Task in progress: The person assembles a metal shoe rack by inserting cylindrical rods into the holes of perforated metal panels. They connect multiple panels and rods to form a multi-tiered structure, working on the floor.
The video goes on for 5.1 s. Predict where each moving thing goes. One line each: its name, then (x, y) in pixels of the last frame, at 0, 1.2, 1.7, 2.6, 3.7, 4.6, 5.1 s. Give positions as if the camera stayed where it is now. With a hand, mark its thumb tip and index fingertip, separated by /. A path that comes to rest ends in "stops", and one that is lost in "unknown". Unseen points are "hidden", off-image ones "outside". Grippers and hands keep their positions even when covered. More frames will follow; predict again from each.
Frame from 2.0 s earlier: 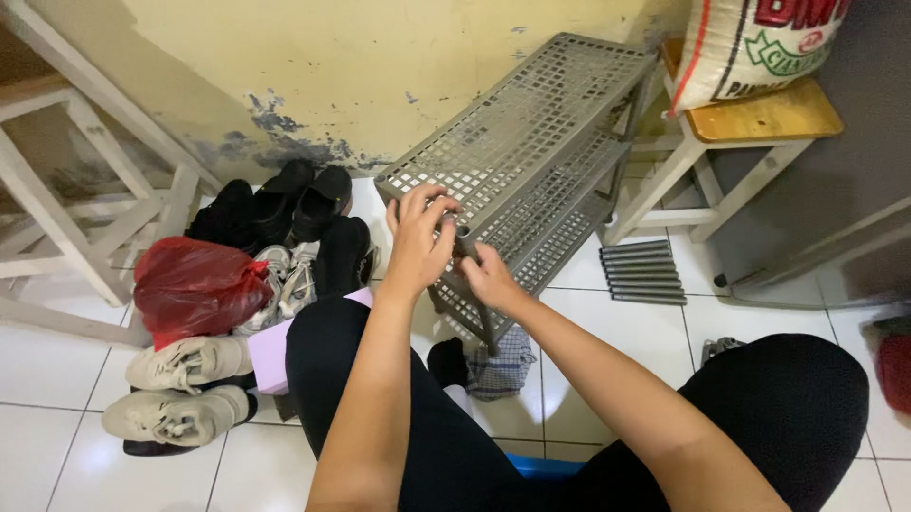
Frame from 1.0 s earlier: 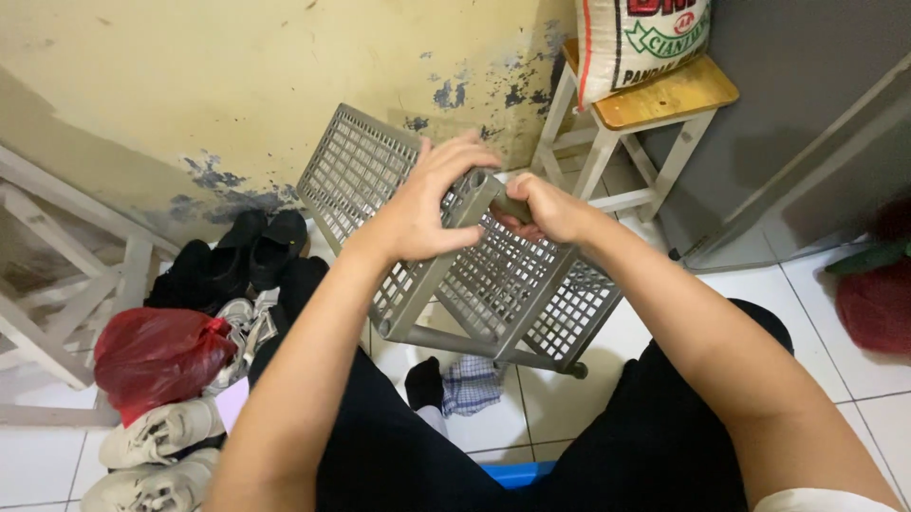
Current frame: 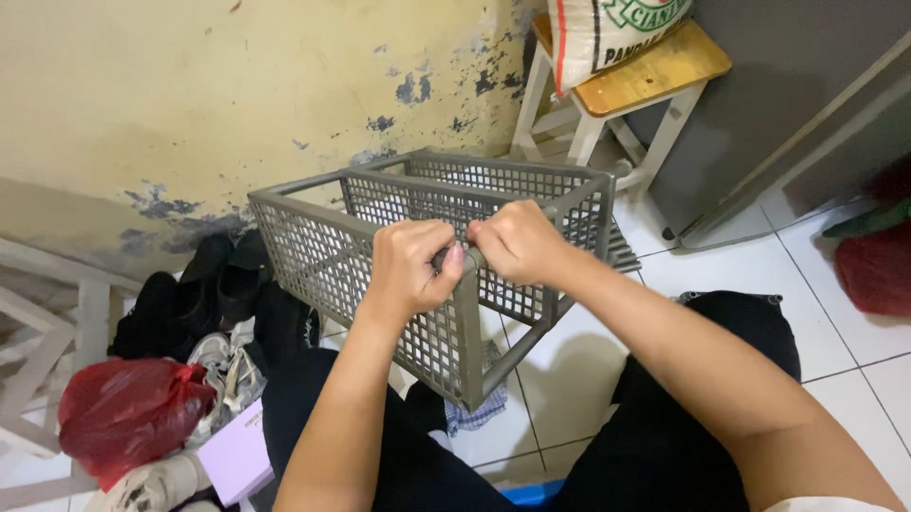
grey tiered shoe rack frame: (477, 249) (474, 247) (485, 229) (423, 216) (415, 212) (404, 211) (400, 210)
grey perforated shelf panel: (356, 277) (345, 283) (348, 294) (264, 310) (274, 297) (270, 301) (267, 301)
left hand: (464, 253)/(443, 263) (439, 260)/(415, 261) (387, 200)/(387, 218) (411, 348)/(346, 260) (342, 279)/(314, 255) (333, 277)/(302, 259) (332, 277)/(297, 258)
right hand: (471, 229)/(502, 255) (456, 227)/(492, 254) (476, 306)/(477, 323) (347, 259)/(402, 275) (326, 230)/(379, 253) (310, 239)/(369, 254) (305, 239)/(366, 250)

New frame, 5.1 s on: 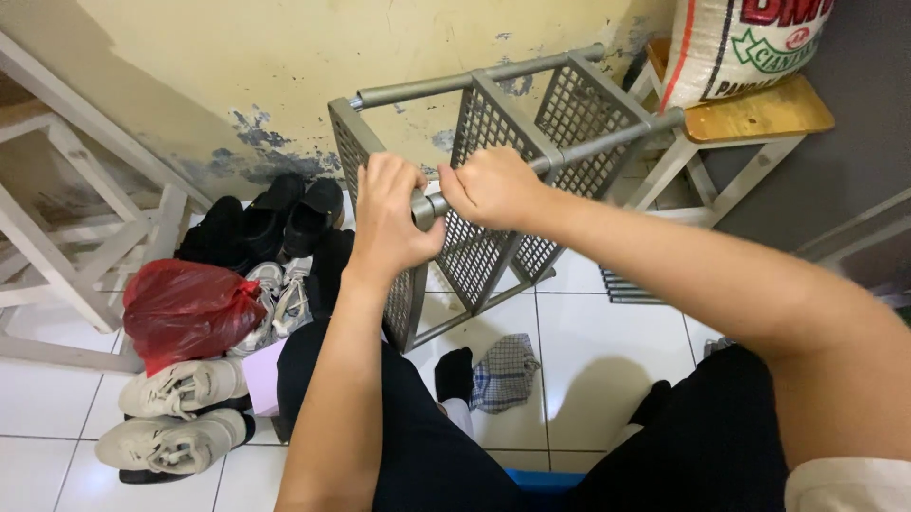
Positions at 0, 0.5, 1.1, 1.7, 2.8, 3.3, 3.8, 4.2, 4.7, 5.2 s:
grey tiered shoe rack frame: (520, 174) (516, 172) (510, 167) (529, 134) (494, 204) (499, 199) (498, 202) (490, 197) (478, 197) (477, 191)
grey perforated shelf panel: (382, 225) (379, 224) (371, 190) (361, 112) (360, 160) (362, 154) (364, 149) (349, 145) (336, 143) (290, 146)
left hand: (436, 221)/(419, 194) (429, 219)/(415, 196) (425, 188)/(368, 133) (434, 128)/(380, 55) (462, 144)/(435, 122) (461, 150)/(433, 126) (450, 156)/(422, 134) (421, 144)/(400, 128) (400, 142)/(382, 125) (327, 110)/(326, 100)
right hand: (435, 177)/(475, 203) (429, 186)/(466, 208) (438, 163)/(455, 159) (466, 107)/(485, 104) (468, 150)/(476, 162) (470, 158)/(500, 171) (468, 160)/(491, 174) (445, 146)/(470, 168) (433, 148)/(458, 166) (440, 165)/(468, 185)

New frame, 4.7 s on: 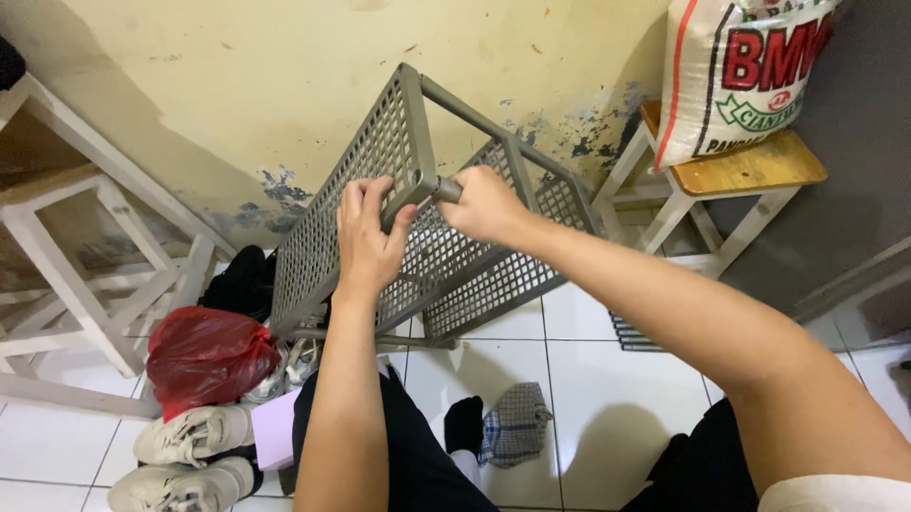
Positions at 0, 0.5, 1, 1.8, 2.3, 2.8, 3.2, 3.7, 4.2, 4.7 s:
grey tiered shoe rack frame: (481, 253) (481, 247) (476, 243) (483, 239) (487, 287) (501, 274) (501, 278) (541, 317) (587, 362) (575, 324)
grey perforated shelf panel: (353, 206) (312, 210) (349, 224) (413, 199) (454, 225) (465, 220) (474, 220) (541, 211) (477, 274) (428, 288)
left hand: (409, 206)/(395, 190) (346, 180)/(345, 170) (437, 214)/(405, 180) (413, 283)/(395, 210) (476, 285)/(466, 249) (504, 258)/(498, 250) (492, 263)/(488, 257) (532, 286)/(537, 276) (584, 290)/(595, 240) (519, 215)/(507, 212)
right hand: (440, 208)/(463, 225) (447, 224)/(472, 242) (452, 196)/(454, 186) (549, 154)/(551, 137) (569, 227)/(581, 190) (451, 347)/(440, 318) (438, 351)/(454, 355) (553, 325)/(550, 335) (584, 294)/(594, 302) (533, 219)/(551, 254)

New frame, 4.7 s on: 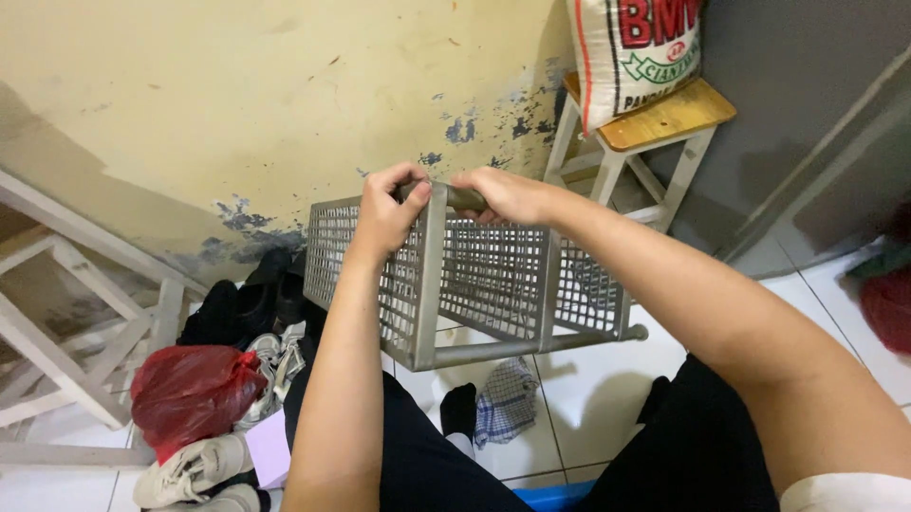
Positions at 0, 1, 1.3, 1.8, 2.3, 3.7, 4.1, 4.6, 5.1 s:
grey tiered shoe rack frame: (512, 277) (516, 261) (510, 254) (514, 249) (511, 250) (488, 190) stops
grey perforated shelf panel: (373, 270) (382, 276) (382, 273) (388, 278) (386, 278) (385, 251) (380, 248) (380, 246) (368, 250)
left hand: (443, 188)/(435, 189) (435, 206)/(416, 203) (420, 193)/(407, 202) (417, 197)/(405, 205) (410, 204)/(401, 205) (416, 263)/(397, 245) (403, 254)/(391, 247) (399, 253)/(388, 249) (387, 257)/(378, 247)
right hand: (453, 189)/(478, 219) (434, 195)/(466, 221) (431, 180)/(462, 219) (429, 187)/(464, 214) (421, 181)/(451, 214) (390, 230)/(424, 257) (406, 239)/(429, 244) (400, 238)/(425, 244) (394, 236)/(415, 243)

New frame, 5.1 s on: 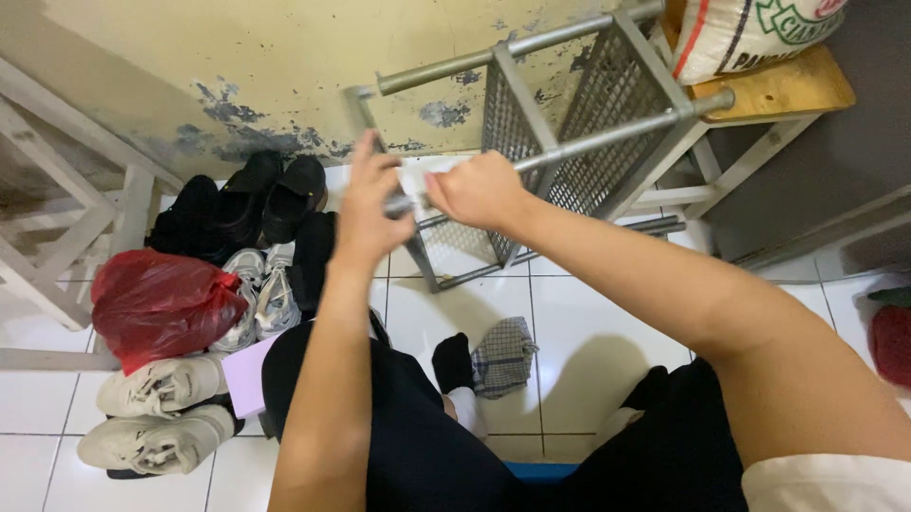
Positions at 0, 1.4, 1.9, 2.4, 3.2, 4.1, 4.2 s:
grey tiered shoe rack frame: (555, 142) (539, 148) (540, 151) (537, 160) (510, 190) (550, 232) (548, 224)
grey perforated shelf panel: (391, 192) (358, 202) (366, 208) (379, 220) (364, 206) (410, 228) (403, 217)
left hand: (413, 204)/(405, 192) (373, 208)/(305, 149) (380, 204)/(313, 150) (420, 196)/(338, 154) (380, 192)/(351, 183) (461, 275)/(448, 246) (451, 276)/(434, 250)
right hand: (427, 182)/(448, 192) (427, 175)/(459, 195) (436, 202)/(450, 195) (491, 231)/(504, 183) (455, 273)/(452, 264) (465, 296)/(471, 279) (457, 278)/(470, 260)

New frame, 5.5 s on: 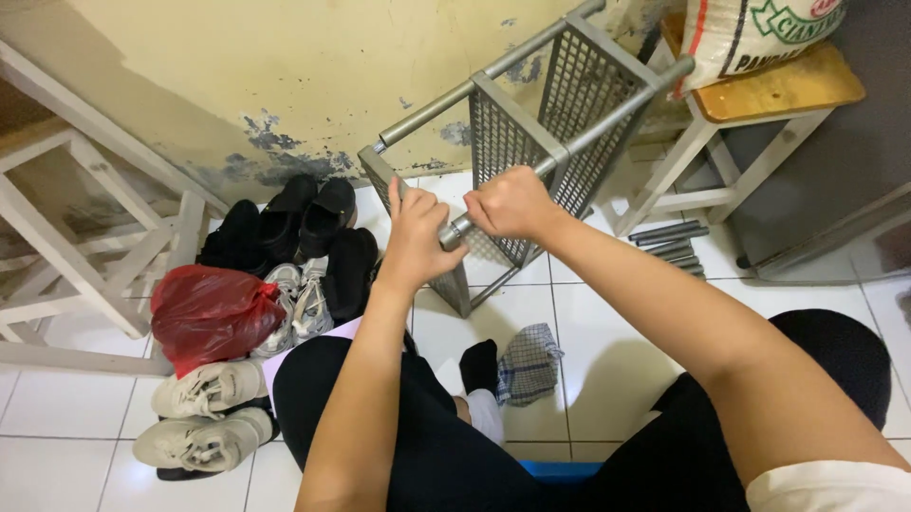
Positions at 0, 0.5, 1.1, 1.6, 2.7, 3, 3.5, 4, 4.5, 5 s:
grey tiered shoe rack frame: (541, 149) (592, 132) (608, 197) (608, 197) (608, 197) (608, 197) (608, 197) (608, 197) (608, 197) (505, 137)
grey perforated shelf panel: (420, 235) (390, 228) (441, 218) (707, 204) (869, 480) (840, 452) (864, 452) (839, 436) stops
left hand: (465, 247)/(442, 229) (425, 240)/(400, 238) (523, 228)/(454, 205) (817, 224)/(733, 192) (894, 412)/(826, 398) (772, 383)/(750, 375) (800, 394)/(794, 382) outside (497, 161)/(493, 135) (560, 227)/(543, 217)
right hand: (464, 203)/(493, 213) (513, 173)/(548, 183) (517, 227)/(494, 221) (754, 267)/(751, 249) (861, 460)/(857, 455) (788, 410)/(785, 407) (843, 412)/(840, 400) outside (578, 202)/(565, 188) (536, 168)/(527, 172)

